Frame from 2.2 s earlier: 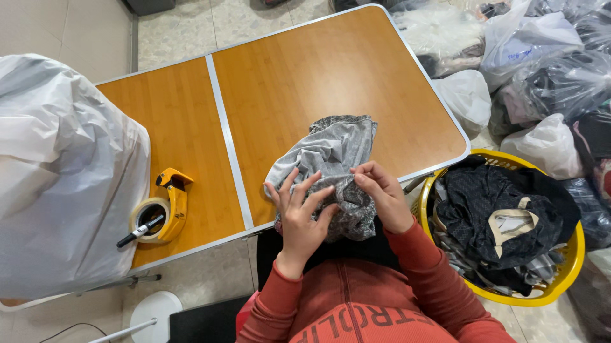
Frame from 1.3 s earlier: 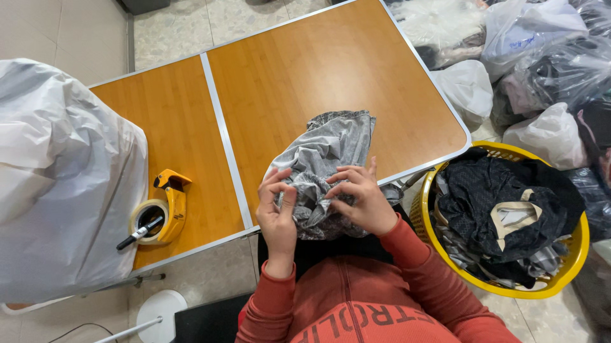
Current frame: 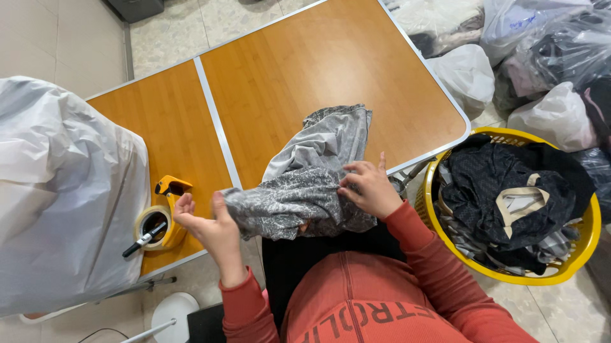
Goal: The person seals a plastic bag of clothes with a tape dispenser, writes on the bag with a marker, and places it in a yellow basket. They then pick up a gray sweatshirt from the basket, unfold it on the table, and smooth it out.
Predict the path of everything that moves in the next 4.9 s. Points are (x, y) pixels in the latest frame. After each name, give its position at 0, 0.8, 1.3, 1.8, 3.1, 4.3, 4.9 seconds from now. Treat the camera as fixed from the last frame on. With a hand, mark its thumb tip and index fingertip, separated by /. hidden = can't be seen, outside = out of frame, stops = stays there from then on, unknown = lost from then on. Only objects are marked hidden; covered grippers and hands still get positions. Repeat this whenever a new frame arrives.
gray patterned sweatshirt: (310, 181) (314, 170) (318, 169) (317, 165) (328, 185) (328, 188) (320, 194)
left hand: (215, 191)/(191, 193) (277, 175)/(273, 168) (314, 184)/(305, 170) (299, 186)/(296, 182) (276, 180)/(278, 184) (282, 181)/(282, 188) (275, 176)/(272, 180)
right hand: (339, 194)/(342, 185) (325, 198)/(331, 181) (361, 144)/(361, 139) (327, 183)/(327, 152) (359, 144)/(363, 140) (395, 137)/(383, 131) (359, 164)/(347, 155)

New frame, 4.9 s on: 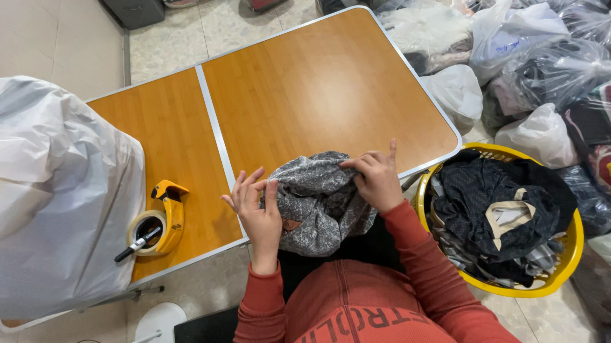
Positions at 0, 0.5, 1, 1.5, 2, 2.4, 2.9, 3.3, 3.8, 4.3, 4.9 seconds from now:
gray patterned sweatshirt: (317, 202) (335, 182) (334, 176) (325, 173) (322, 181) (325, 172) (316, 148) (315, 147) (314, 149) stops
left hand: (275, 182)/(271, 187) (306, 198)/(288, 182) (314, 203)/(298, 188) (233, 178)/(227, 180) (282, 185)/(269, 170) (259, 168)/(263, 159) (281, 153)/(268, 138) (285, 196)/(275, 185) (276, 168)/(262, 154) (276, 198)/(270, 189) (271, 192)/(271, 178)
right hand: (355, 174)/(344, 165) (387, 118)/(379, 111) (355, 168)/(368, 138) (415, 137)/(414, 136) (357, 173)/(365, 153) (381, 144)/(376, 134) (354, 151)/(364, 126) (356, 184)/(355, 176) (377, 128)/(377, 125) (384, 160)/(381, 148) (385, 146)/(392, 125)

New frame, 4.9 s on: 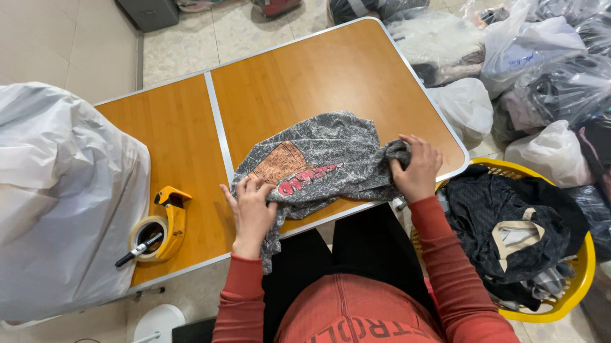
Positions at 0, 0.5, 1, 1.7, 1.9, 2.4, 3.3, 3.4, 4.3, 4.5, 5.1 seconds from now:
gray patterned sweatshirt: (317, 164) (322, 150) (317, 173) (317, 179) (319, 170) (337, 162) (327, 161) (327, 163) (330, 186) (324, 177) (328, 153)
left hand: (274, 201)/(275, 188) (235, 143)/(236, 133) (260, 225)/(262, 208) (293, 181)/(280, 161) (299, 191)/(281, 172) (297, 161)/(289, 146) (279, 198)/(262, 197) (285, 206)/(263, 198) (258, 197)/(246, 191) (255, 157)/(250, 151) (283, 166)/(282, 165)
right hand: (391, 160)/(399, 139) (412, 108)/(403, 94) (433, 140)/(426, 122) (340, 200)/(341, 172) (343, 163)/(340, 139) (348, 178)/(370, 153) (336, 151)/(343, 113) (338, 162)/(347, 127) (407, 187)/(401, 175) (399, 163)/(397, 157) (379, 157)/(385, 149)

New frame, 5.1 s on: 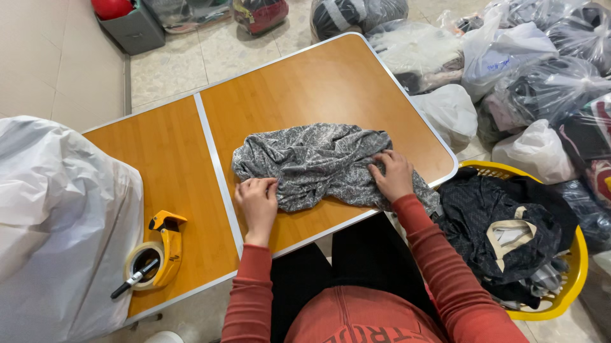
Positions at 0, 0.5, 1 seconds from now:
gray patterned sweatshirt: (320, 167) (310, 181) (311, 181)
left hand: (276, 183)/(275, 181) (224, 212)/(219, 212) (262, 197)/(258, 193)
right hand: (370, 167)/(376, 159) (376, 178)/(382, 178) (356, 170)/(358, 169)

